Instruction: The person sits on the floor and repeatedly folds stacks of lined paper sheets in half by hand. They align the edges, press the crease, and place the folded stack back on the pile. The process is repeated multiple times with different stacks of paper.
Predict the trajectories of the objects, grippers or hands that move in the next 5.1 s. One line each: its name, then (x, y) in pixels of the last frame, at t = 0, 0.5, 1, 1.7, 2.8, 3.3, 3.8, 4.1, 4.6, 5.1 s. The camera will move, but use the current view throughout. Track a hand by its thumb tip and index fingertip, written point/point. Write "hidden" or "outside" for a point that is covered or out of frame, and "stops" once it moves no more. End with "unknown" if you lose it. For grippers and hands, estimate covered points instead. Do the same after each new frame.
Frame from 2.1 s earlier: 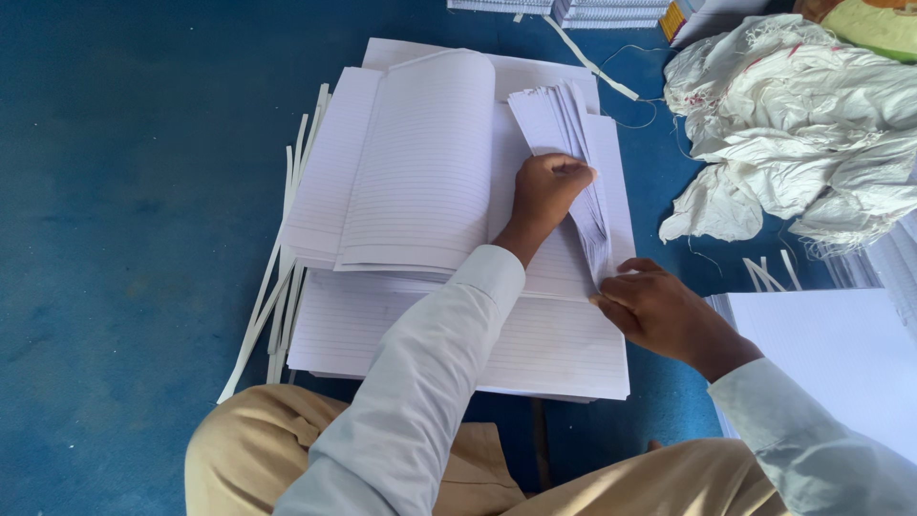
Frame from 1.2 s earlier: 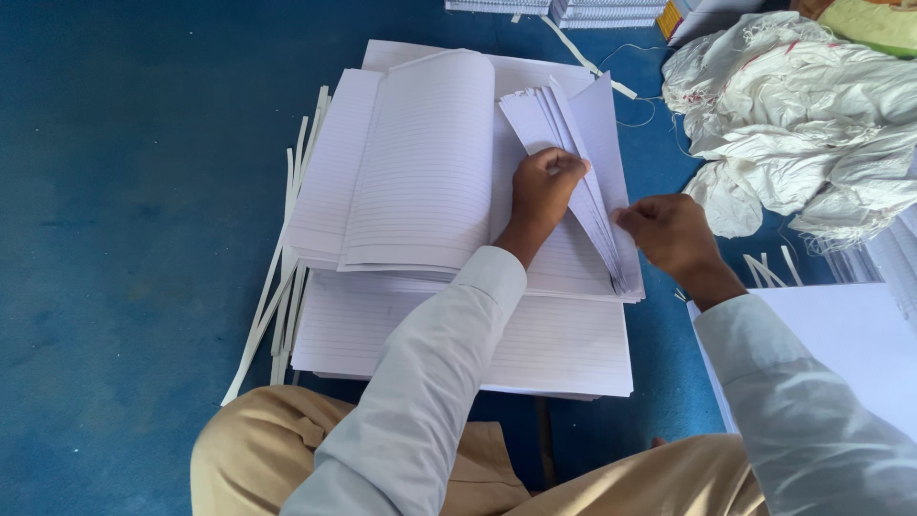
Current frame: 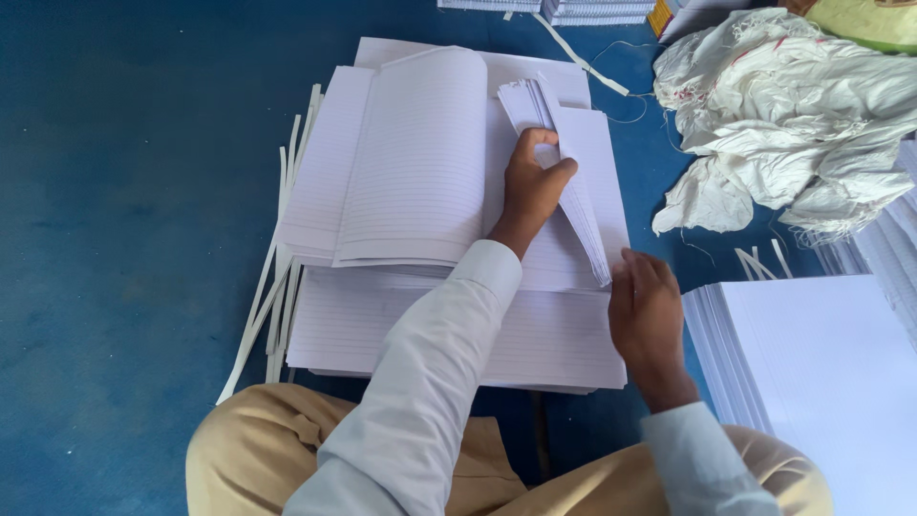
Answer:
bundle of lined paper sheets: (565, 183) (563, 184) (565, 184) (569, 183) (469, 146) (422, 137) (416, 156) (424, 148) stops
left hand: (572, 162)/(559, 140) (568, 160)/(540, 107) (569, 160)/(540, 110) (568, 152)/(530, 101) (466, 95)/(447, 77) (386, 87)/(362, 62) (391, 94)/(377, 69) (568, 125)/(567, 112) (573, 202)/(570, 199) (574, 204)/(567, 196)
right hand: (621, 263)/(623, 252) (601, 290)/(626, 271) (606, 280)/(615, 243) (606, 235)/(627, 202) (527, 209)/(533, 190) (512, 219)/(505, 205) (461, 230)/(475, 194) (461, 240)/(471, 217) (587, 261)/(593, 246) (613, 266)/(635, 267)

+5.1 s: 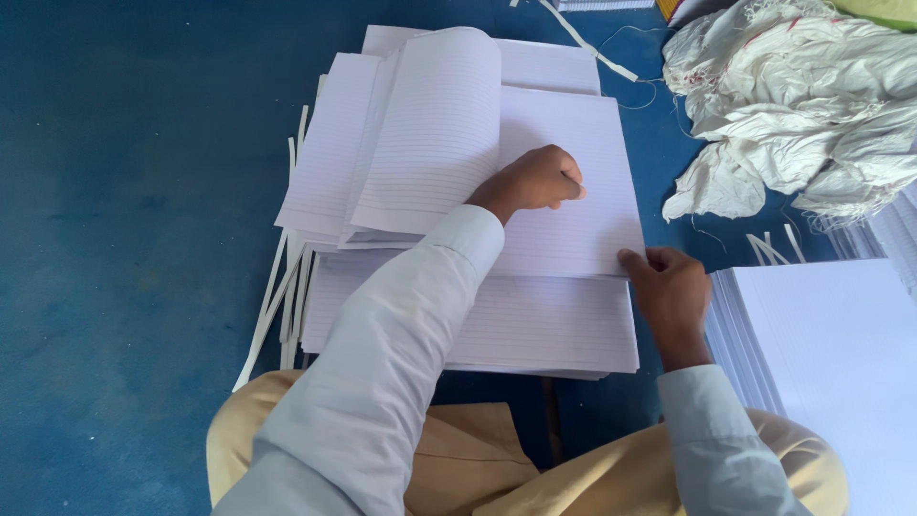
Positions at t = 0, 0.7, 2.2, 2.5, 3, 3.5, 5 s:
bundle of lined paper sheets: (576, 183) (580, 185) (573, 178) (577, 181) (575, 179) (591, 171) (589, 162)
left hand: (583, 194)/(576, 186) (591, 173)/(581, 157) (583, 114)/(578, 138) (578, 117)/(571, 136) (572, 117)/(569, 145) (563, 117)/(560, 138) (600, 150)/(565, 150)
right hand: (623, 256)/(646, 257) (633, 255)/(654, 245) (613, 267)/(621, 282) (633, 266)/(643, 280) (600, 230)/(608, 232) (615, 278)/(624, 288) (611, 282)/(620, 284)

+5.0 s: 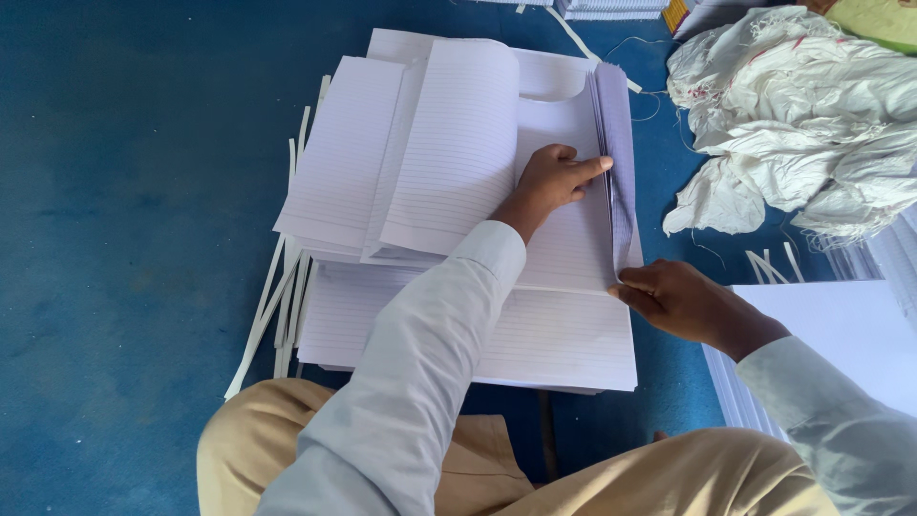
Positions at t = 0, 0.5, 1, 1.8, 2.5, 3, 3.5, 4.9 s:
left hand: (608, 161)/(572, 157) (606, 162)/(577, 157) (602, 170)/(580, 155) (610, 151)/(598, 153) (595, 154)/(595, 165) (600, 153)/(585, 168) (601, 155)/(588, 172) (607, 152)/(598, 149)

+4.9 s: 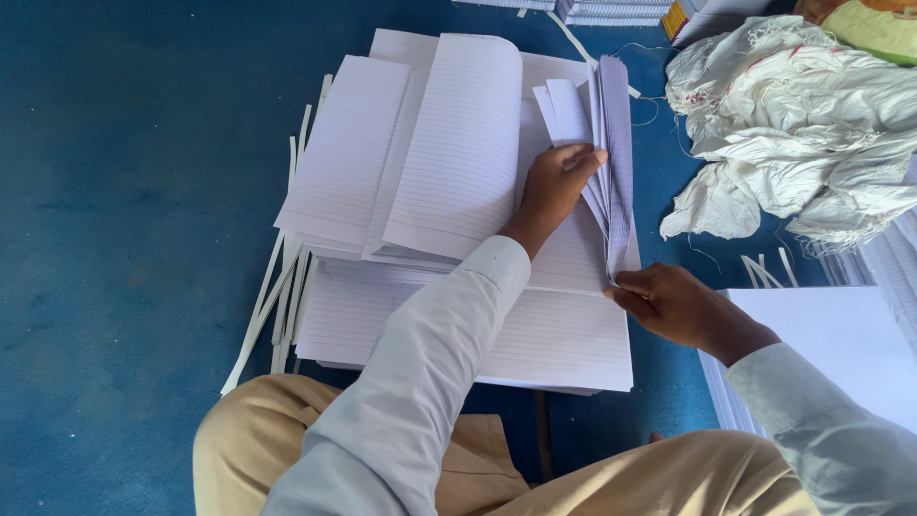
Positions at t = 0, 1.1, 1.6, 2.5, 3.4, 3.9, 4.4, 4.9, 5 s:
left hand: (606, 156)/(596, 153) (614, 162)/(590, 148) (605, 162)/(591, 147) (592, 158)/(587, 150) (602, 167)/(594, 148) (582, 173)/(578, 118) (614, 170)/(588, 151) (605, 172)/(591, 152) (604, 173)/(593, 152)

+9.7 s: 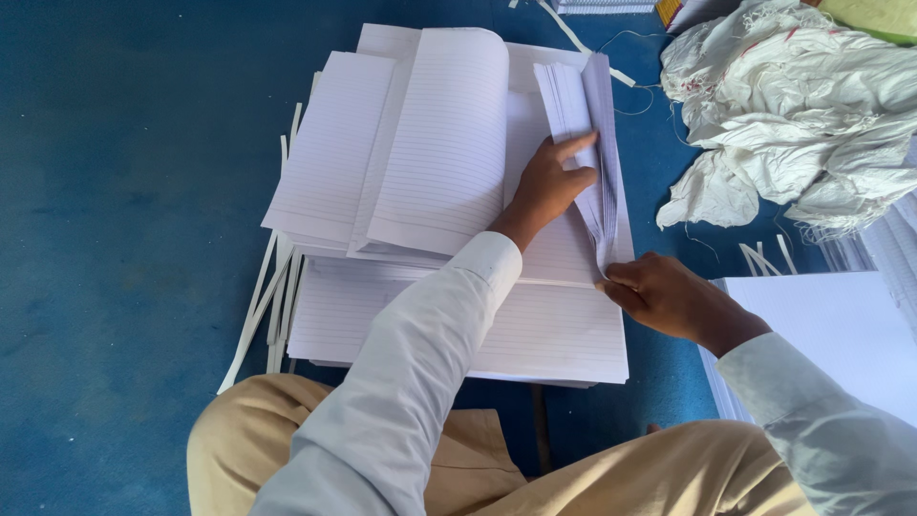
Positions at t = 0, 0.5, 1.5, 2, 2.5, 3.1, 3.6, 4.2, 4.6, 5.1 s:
left hand: (592, 172)/(591, 129) (608, 165)/(590, 142) (591, 170)/(580, 125) (593, 166)/(593, 144) (611, 169)/(592, 143) (606, 170)/(593, 144) (601, 173)/(590, 142) (596, 167)/(594, 141) (611, 166)/(592, 141) (610, 168)/(592, 141)

